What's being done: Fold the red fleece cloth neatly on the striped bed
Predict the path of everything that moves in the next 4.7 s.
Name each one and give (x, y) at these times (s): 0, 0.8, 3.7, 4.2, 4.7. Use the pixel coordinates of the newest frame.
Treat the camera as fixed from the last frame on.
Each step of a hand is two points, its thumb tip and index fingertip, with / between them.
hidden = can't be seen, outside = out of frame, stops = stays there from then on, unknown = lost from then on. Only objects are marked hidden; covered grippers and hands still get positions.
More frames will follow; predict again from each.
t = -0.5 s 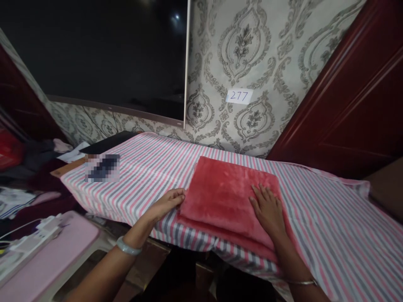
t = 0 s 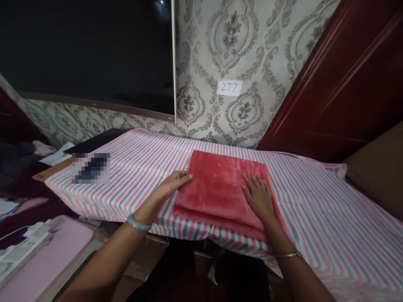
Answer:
left hand: (194, 176)/(193, 180) (191, 166)/(190, 162) (204, 153)/(199, 154) (196, 146)/(193, 142) (213, 184)/(213, 169)
right hand: (244, 185)/(243, 176) (243, 184)/(242, 175) (250, 169)/(251, 163) stops

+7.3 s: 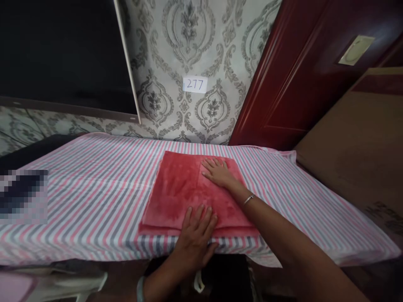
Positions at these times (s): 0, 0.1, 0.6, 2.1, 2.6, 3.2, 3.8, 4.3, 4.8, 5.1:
left hand: (213, 240)/(218, 217) (213, 240)/(218, 217) (216, 242)/(218, 216) (202, 246)/(201, 215) (178, 232)/(179, 210) (178, 233)/(179, 211) (174, 227)/(178, 207) (230, 194)/(236, 184) (236, 172)/(234, 164) (236, 171)/(234, 165)
right hand: (202, 172)/(201, 162) (203, 168)/(203, 159) (203, 167)/(203, 160) (186, 163)/(187, 158) (164, 191)/(157, 182) (163, 166)/(163, 162) (201, 183)/(198, 171) (218, 208)/(217, 194) stops

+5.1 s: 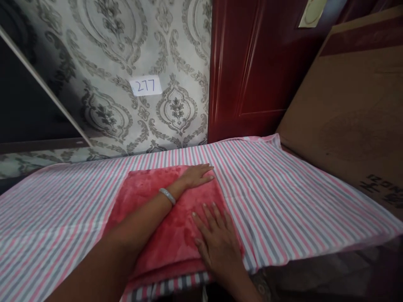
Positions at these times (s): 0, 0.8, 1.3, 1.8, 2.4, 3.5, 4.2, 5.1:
left hand: (214, 178)/(213, 168) (219, 223)/(227, 207) (217, 179)/(217, 170) (217, 178)/(217, 166) (194, 208)/(202, 192) (192, 183)/(192, 168) (167, 212)/(176, 192) (160, 191)/(164, 176)
right hand: (197, 234)/(192, 213) (197, 233)/(196, 220) (198, 233)/(192, 214) (201, 233)/(194, 215) (172, 271)/(163, 244) (174, 272)/(167, 244) (139, 295)/(131, 260) (142, 291)/(132, 259)

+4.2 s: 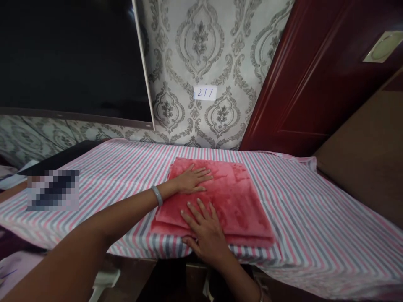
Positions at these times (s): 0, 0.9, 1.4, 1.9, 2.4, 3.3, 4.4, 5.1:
red fleece cloth: (212, 198) (212, 198) (212, 198) (212, 198) (212, 198) (211, 195) (204, 147) (197, 195)
left hand: (206, 191)/(213, 179) (202, 174)/(204, 164) (193, 192)/(198, 178) (192, 172)/(191, 163) (185, 177)/(187, 166) (252, 232)/(255, 210) (189, 88)/(182, 88) (147, 194)/(150, 193)
right hand: (183, 239)/(180, 213) (185, 237)/(182, 213) (164, 244)/(160, 217) (162, 247)/(160, 216) (184, 237)/(176, 216) (268, 213)/(265, 206) (226, 188)/(211, 182) (237, 198)/(234, 196)

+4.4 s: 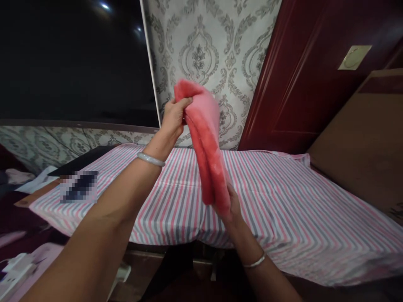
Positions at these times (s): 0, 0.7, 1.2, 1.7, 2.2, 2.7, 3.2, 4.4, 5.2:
red fleece cloth: (205, 144) (201, 187) (204, 188) (204, 188) (206, 188) (206, 188) (205, 188) stops
left hand: (192, 100)/(187, 100) (160, 185)/(161, 185) (165, 192)/(161, 182) (170, 183)/(165, 188) (176, 193)/(173, 188) (165, 204)/(161, 210) (172, 180)/(173, 174) (170, 167)/(170, 167) (175, 160)/(170, 155)
right hand: (223, 176)/(212, 173) (234, 188)/(232, 187) (239, 188)/(238, 180) (244, 191)/(241, 191) (251, 202)/(250, 195) (254, 198)/(252, 192) (241, 182)/(240, 175) (241, 173)/(243, 168) unknown

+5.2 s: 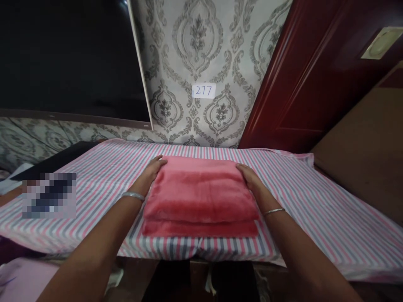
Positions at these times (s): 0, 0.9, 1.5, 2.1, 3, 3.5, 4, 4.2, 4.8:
left hand: (169, 162)/(163, 155) (163, 188)/(155, 171) (227, 186)/(233, 178) (227, 179)/(231, 168) (207, 220)/(211, 199) (209, 229)/(212, 206) (210, 230)/(212, 206) (211, 230)/(212, 206) (190, 235)/(190, 212)

